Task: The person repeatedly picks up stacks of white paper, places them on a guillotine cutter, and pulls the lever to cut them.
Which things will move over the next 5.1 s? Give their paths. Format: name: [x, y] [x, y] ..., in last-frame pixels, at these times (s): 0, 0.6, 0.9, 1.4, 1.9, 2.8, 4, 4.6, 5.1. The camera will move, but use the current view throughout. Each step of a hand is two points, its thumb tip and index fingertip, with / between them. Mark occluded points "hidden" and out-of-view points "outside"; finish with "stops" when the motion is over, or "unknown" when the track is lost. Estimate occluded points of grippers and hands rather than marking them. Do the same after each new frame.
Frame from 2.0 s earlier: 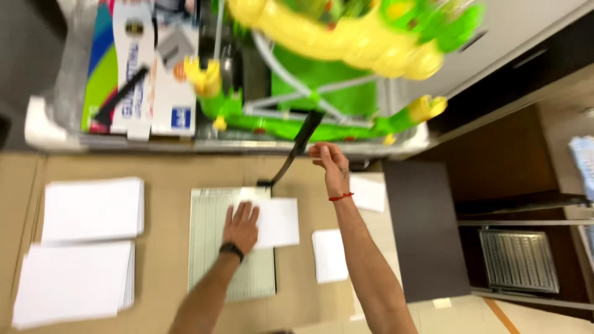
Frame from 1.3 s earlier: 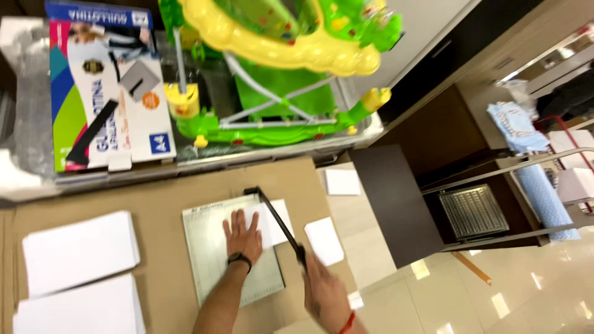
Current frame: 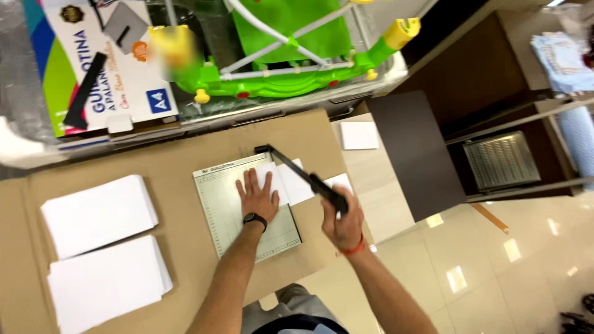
black guillotine lever: [306, 179] [279, 90] [281, 100] stops
white paper sheets: [275, 184] [275, 184] [275, 184] [286, 181] [291, 180] stops
left hand: [277, 189]/[269, 170] [270, 192]/[262, 173] [269, 192]/[261, 172] [292, 190]/[285, 172] [286, 253]/[275, 233] outside/[167, 325] outside outside outside
right hand: [323, 198]/[335, 183] [280, 53]/[289, 38] [288, 173]/[291, 173] [291, 200]/[290, 203] [309, 201]/[311, 196] [160, 315]/[165, 309] [159, 285]/[140, 260] [156, 294]/[140, 259] [156, 293]/[142, 259]

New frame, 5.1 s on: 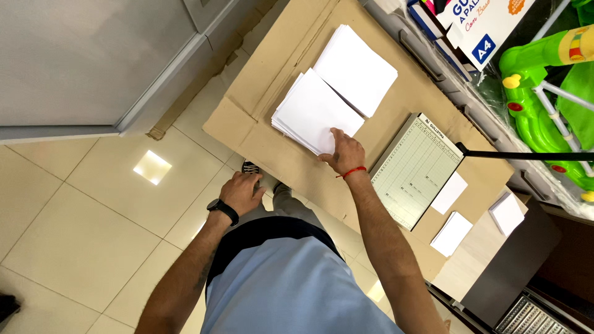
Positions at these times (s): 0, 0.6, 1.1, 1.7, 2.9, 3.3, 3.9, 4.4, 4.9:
white paper sheets: [316, 112] [316, 112] [316, 112] [316, 112] [319, 107] [354, 149] [418, 212] [424, 201] [428, 188]
left hand: [264, 188]/[262, 177] [262, 190]/[260, 180] [264, 190]/[260, 179] [265, 190]/[261, 179] [275, 166]/[276, 141] [312, 154]/[326, 147] [398, 198]/[407, 198] [410, 196]/[411, 192] [418, 172]/[428, 157]
right hand: [318, 159]/[333, 130] [315, 159]/[326, 130] [317, 161]/[329, 129] [315, 163]/[327, 130] [342, 136]/[338, 134] [401, 167]/[398, 163] [445, 230]/[448, 226] [443, 216]/[446, 212] [440, 198]/[438, 197]

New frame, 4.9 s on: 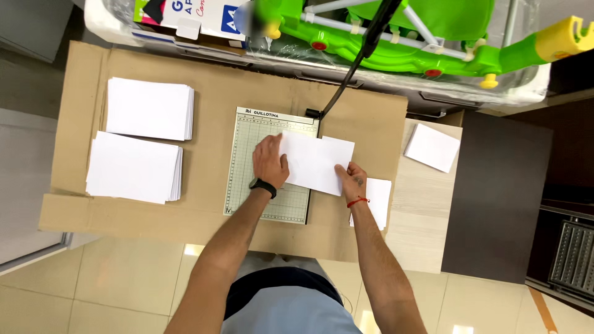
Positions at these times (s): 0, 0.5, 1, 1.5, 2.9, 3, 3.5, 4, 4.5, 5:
black guillotine lever: [358, 60] [358, 60] [358, 60] [358, 60] [358, 60] [358, 60] [358, 48] [314, 192] [312, 193] [338, 101]
white paper sheets: [316, 162] [318, 158] [319, 157] [319, 156] [317, 155] [316, 154] [304, 150] stops
left hand: [284, 154]/[281, 135] [294, 155]/[295, 141] [296, 155]/[294, 140] [296, 154]/[295, 139] [298, 156]/[299, 139] [298, 155]/[301, 139] [297, 153]/[302, 134] [301, 169]/[305, 144] stops
right hand: [335, 166]/[336, 165] [341, 160]/[343, 160] [341, 159]/[343, 159] [342, 158]/[344, 157] [350, 159]/[355, 156] [354, 149]/[360, 146] [353, 4]/outside [298, 244]/[313, 243] [297, 254]/[304, 252] [345, 98]/[351, 103]

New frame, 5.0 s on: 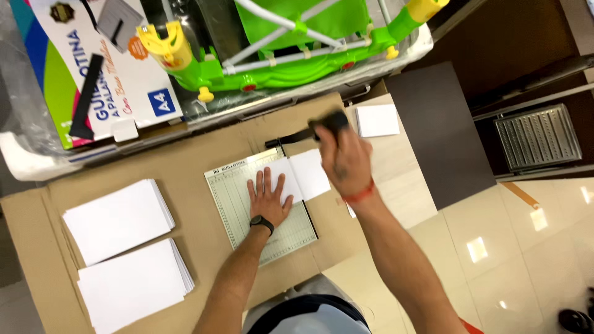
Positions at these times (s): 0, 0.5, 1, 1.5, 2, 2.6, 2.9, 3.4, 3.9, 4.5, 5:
black guillotine lever: [310, 133] [294, 103] stops
white paper sheets: [283, 182] [283, 182] [279, 184] [291, 183] [311, 176] stops
white paper sheets: [133, 284] [133, 284] [133, 284] [133, 284] [133, 284] [133, 284] [133, 284] [133, 284] [133, 284] [128, 283] [120, 287]
left hand: [293, 196]/[283, 173] [293, 198]/[283, 175] [293, 196]/[284, 174] [298, 202]/[283, 177] [298, 198]/[281, 175] [311, 246]/[311, 249] [275, 271]/[275, 294] outside outside outside outside
right hand: [319, 130]/[325, 130] [310, 158]/[312, 165] [297, 197]/[295, 194] [304, 197]/[304, 196] [331, 187]/[333, 188] [315, 241]/[317, 243] [278, 264]/[287, 265] [184, 298]/[183, 291] [182, 294]/[170, 279] [175, 283]/[166, 270] [168, 280]/[168, 275]

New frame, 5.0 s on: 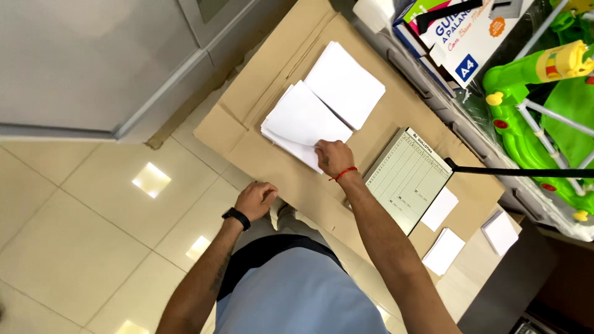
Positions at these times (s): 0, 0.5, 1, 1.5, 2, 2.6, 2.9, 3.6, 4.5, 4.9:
white paper sheets: [304, 121] [293, 147] [289, 149] [372, 127] [311, 129] [308, 132] [341, 160] [404, 198] [399, 205] [410, 220]
left hand: [275, 192]/[277, 192] [295, 172]/[274, 136] [268, 160]/[255, 131] [278, 127]/[262, 113] [271, 133]/[266, 133] [284, 147]/[283, 148] [315, 150]/[320, 149] [391, 183]/[395, 180] [385, 189]/[387, 188] [386, 199]/[388, 197]
right hand: [317, 151]/[318, 148] [299, 184]/[296, 183] [313, 187]/[307, 176] [354, 169]/[350, 161] [313, 163]/[310, 153] [311, 165]/[327, 144] [357, 166]/[384, 143] [411, 206]/[412, 200] [410, 209]/[410, 207] [416, 227]/[419, 225]

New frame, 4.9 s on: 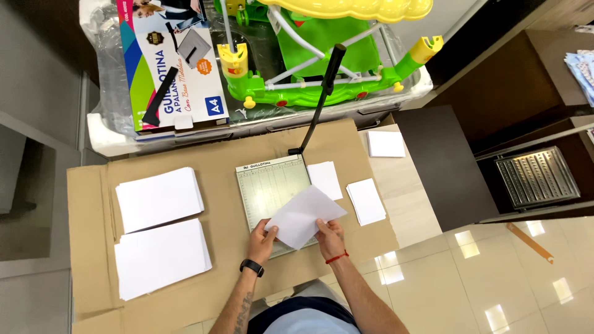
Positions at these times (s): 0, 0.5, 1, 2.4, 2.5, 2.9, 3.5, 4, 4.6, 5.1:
black guillotine lever: [323, 96] [323, 96] [323, 96] [323, 96] [323, 96] [323, 96] [323, 96] [330, 182] [323, 214] [326, 153]
white paper sheets: [304, 217] [311, 198] [311, 185] [312, 186] [312, 187] [315, 184] [307, 180] stops
left hand: [275, 224]/[277, 219] [287, 197]/[282, 184] [295, 187]/[287, 175] [295, 187]/[288, 176] [295, 187]/[288, 175] [298, 187]/[292, 174] [297, 184]/[297, 164] [305, 189]/[298, 169] [306, 189]/[300, 168] [310, 186]/[304, 162]
right hand: [317, 215]/[319, 210] [330, 200]/[331, 197] [329, 190]/[332, 190] [330, 191]/[331, 191] [330, 192]/[332, 192] [332, 188]/[335, 185] [326, 87]/[346, 52] [341, 200]/[350, 193] [338, 259]/[342, 253] [340, 153]/[345, 141]

